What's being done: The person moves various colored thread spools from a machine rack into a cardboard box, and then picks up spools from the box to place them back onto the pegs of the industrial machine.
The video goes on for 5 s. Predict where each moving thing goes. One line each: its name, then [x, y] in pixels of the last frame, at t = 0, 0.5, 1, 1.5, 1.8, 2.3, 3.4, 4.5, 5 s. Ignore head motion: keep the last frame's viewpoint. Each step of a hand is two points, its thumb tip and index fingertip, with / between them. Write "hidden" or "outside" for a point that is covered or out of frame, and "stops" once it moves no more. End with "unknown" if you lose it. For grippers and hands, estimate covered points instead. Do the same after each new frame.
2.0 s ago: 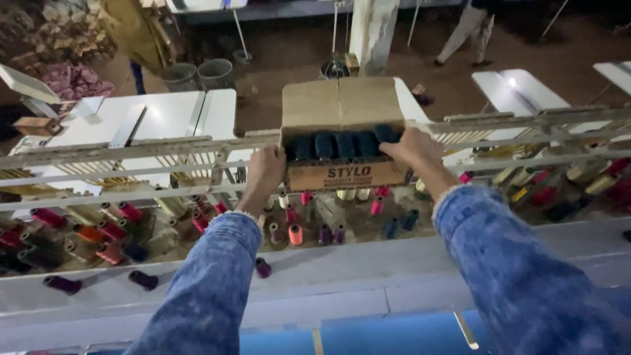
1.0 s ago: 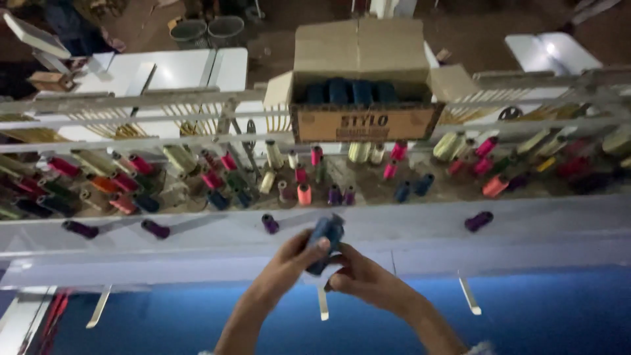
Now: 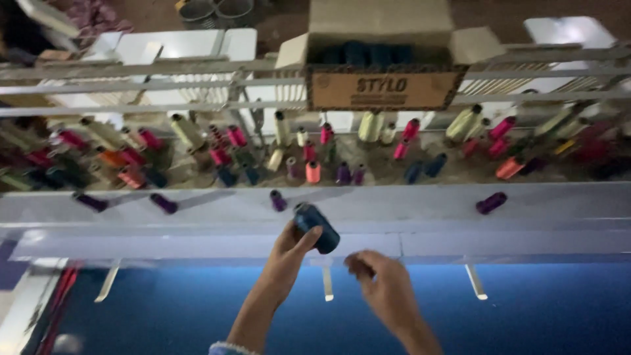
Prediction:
dark teal thread spool: [317, 228] [322, 200] [324, 190] [321, 174] [333, 162] [349, 173] stops
purple thread spool: [343, 173] [343, 173] [346, 169] [354, 164] [374, 187] [382, 194] [376, 276] [343, 166] [348, 185]
left hand: [317, 228]/[318, 216] [309, 199]/[327, 205] [326, 201]/[321, 199] [328, 187]/[313, 171] [339, 177]/[325, 160] [332, 188]/[336, 184] [357, 215]/[364, 223] [343, 194]/[345, 191] [342, 188]/[345, 195]
right hand: [355, 269]/[345, 264] [361, 268]/[359, 270] [339, 187]/[337, 172] [353, 179]/[347, 158] [364, 193]/[364, 180] [369, 206]/[370, 186] [380, 272]/[370, 266] [336, 171]/[345, 138] [358, 191]/[362, 199]

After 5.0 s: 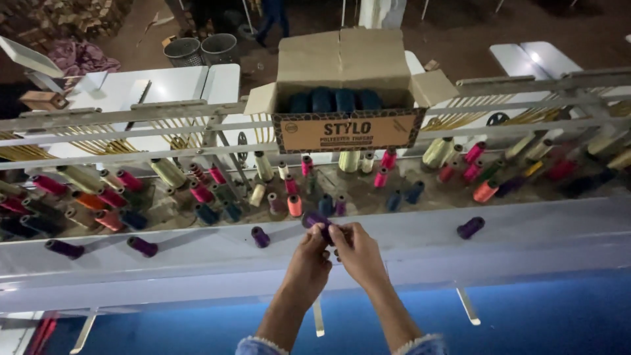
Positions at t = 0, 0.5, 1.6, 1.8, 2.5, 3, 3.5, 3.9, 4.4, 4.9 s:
purple thread spool: [318, 226] [449, 255] [444, 338] [447, 337] [358, 302] [344, 251] [374, 255] [373, 241] [369, 233] [186, 253]
left hand: [318, 225]/[321, 232] [290, 246]/[302, 248] [221, 263]/[228, 261] [218, 257]/[223, 253] [318, 254]/[335, 267] [328, 240]/[318, 252] [309, 252]/[301, 255] [288, 268]/[290, 254] [265, 217]/[260, 208] [287, 96]/[278, 87]
right hand: [332, 229]/[338, 235] [474, 242]/[450, 235] [425, 339]/[432, 337] [430, 338]/[440, 332] [336, 313]/[337, 307] [331, 276]/[331, 258] [357, 267]/[359, 247] [365, 243]/[373, 233] [373, 237]/[385, 221] [408, 106]/[429, 79]

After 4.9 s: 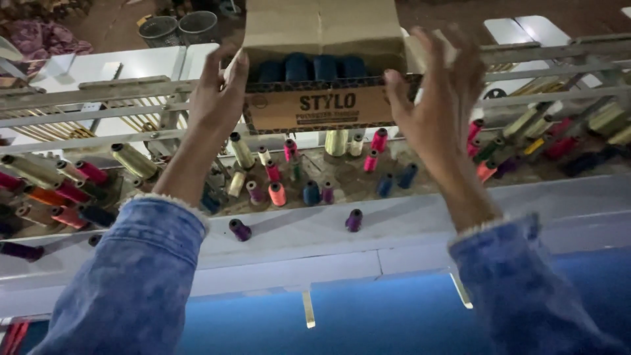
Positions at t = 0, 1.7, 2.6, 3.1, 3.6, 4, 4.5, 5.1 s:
STYLO cardboard box: [323, 75] [406, 219] [285, 333] [294, 334] [314, 331] [316, 317] [299, 300] [291, 295]
left hand: [243, 57]/[236, 48] [351, 289]/[348, 285] unknown
right hand: [393, 68]/[419, 32] [534, 260]/[525, 265] [327, 275]/[318, 271] [281, 261]/[274, 268] [321, 272]/[311, 260] [378, 317]/[389, 293] [353, 265]/[351, 250] [335, 282]/[341, 272]

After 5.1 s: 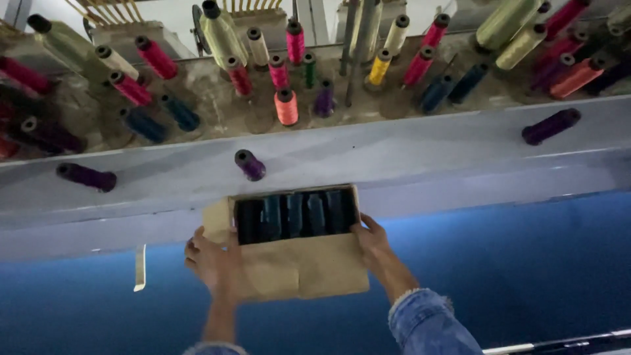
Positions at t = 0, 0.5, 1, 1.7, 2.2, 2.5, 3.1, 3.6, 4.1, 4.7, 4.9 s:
STYLO cardboard box: [298, 237] [376, 228] stops
dark teal thread spool: [337, 209] [337, 209] [337, 209] [407, 199] [410, 197] [405, 199] [412, 195] [400, 237] [302, 331] [271, 237] [264, 213]
left hand: [242, 230]/[217, 228] [318, 225]/[302, 214] [327, 223]/[282, 236] [296, 240]/[290, 257] [283, 261]/[264, 262] [294, 273]/[289, 267] [307, 268]/[304, 265] [368, 289]/[350, 240] outside/[309, 328] [260, 253]/[274, 228] [249, 214]/[271, 211]
right hand: [351, 222]/[356, 209] [423, 209]/[436, 197] [441, 214]/[460, 198] [419, 199]/[419, 197] [409, 217]/[415, 200] [425, 221]/[424, 208] [403, 204]/[416, 200] [411, 249]/[413, 209] outside [327, 330]/[315, 325] [337, 304]/[331, 304]

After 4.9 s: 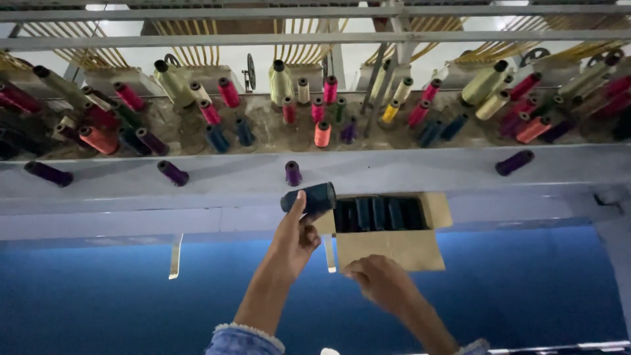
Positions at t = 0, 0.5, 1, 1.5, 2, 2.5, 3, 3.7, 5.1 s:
dark teal thread spool: [310, 199] [299, 193] [327, 138] [351, 137] stops
purple thread spool: [349, 130] [349, 130] [369, 151] [382, 162] [375, 208] [374, 241] [411, 189] [328, 137] [437, 246]
left hand: [304, 196]/[312, 200] [299, 193]/[294, 193] [337, 141]/[320, 141] [342, 148]/[340, 152] [342, 178]/[352, 182] [362, 192]/[372, 190] [326, 171]/[329, 174] [335, 132]/[343, 134] [270, 190]/[281, 191]
right hand: [351, 273]/[345, 276] [350, 155]/[351, 138] [363, 155]/[362, 139] [374, 172]/[370, 146] [378, 210]/[382, 202] [394, 239]/[384, 237] [425, 189]/[419, 182] [360, 126]/[365, 121] [421, 253]/[430, 237]

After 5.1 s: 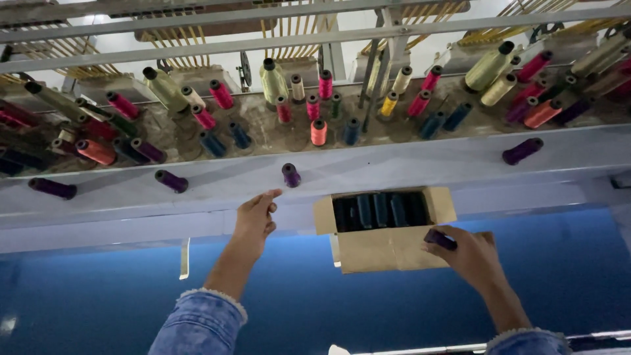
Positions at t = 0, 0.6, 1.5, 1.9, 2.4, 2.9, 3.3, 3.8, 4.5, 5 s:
STYLO cardboard box: [385, 227] [385, 227] [385, 227] [385, 227] [385, 227] [385, 227] [385, 227] [384, 223] [239, 240] [246, 248]
purple thread spool: [442, 240] [364, 276] [358, 250] [381, 188] [362, 158] stops
left hand: [269, 192]/[281, 192] [352, 227]/[364, 240] [323, 216]/[316, 228] [295, 220]/[294, 214] [280, 268]/[280, 257] [298, 285]/[293, 272] [323, 304]/[319, 286] [346, 215]/[343, 196] [192, 230]/[190, 212] [177, 248]/[188, 227]
right hand: [425, 247]/[435, 229] [350, 274]/[347, 264] [343, 248]/[346, 241] [369, 189]/[375, 186] [364, 166]/[373, 153] [421, 297]/[426, 276] [437, 293]/[435, 277] [421, 216]/[417, 199] [287, 219]/[285, 200] [284, 240]/[290, 222]

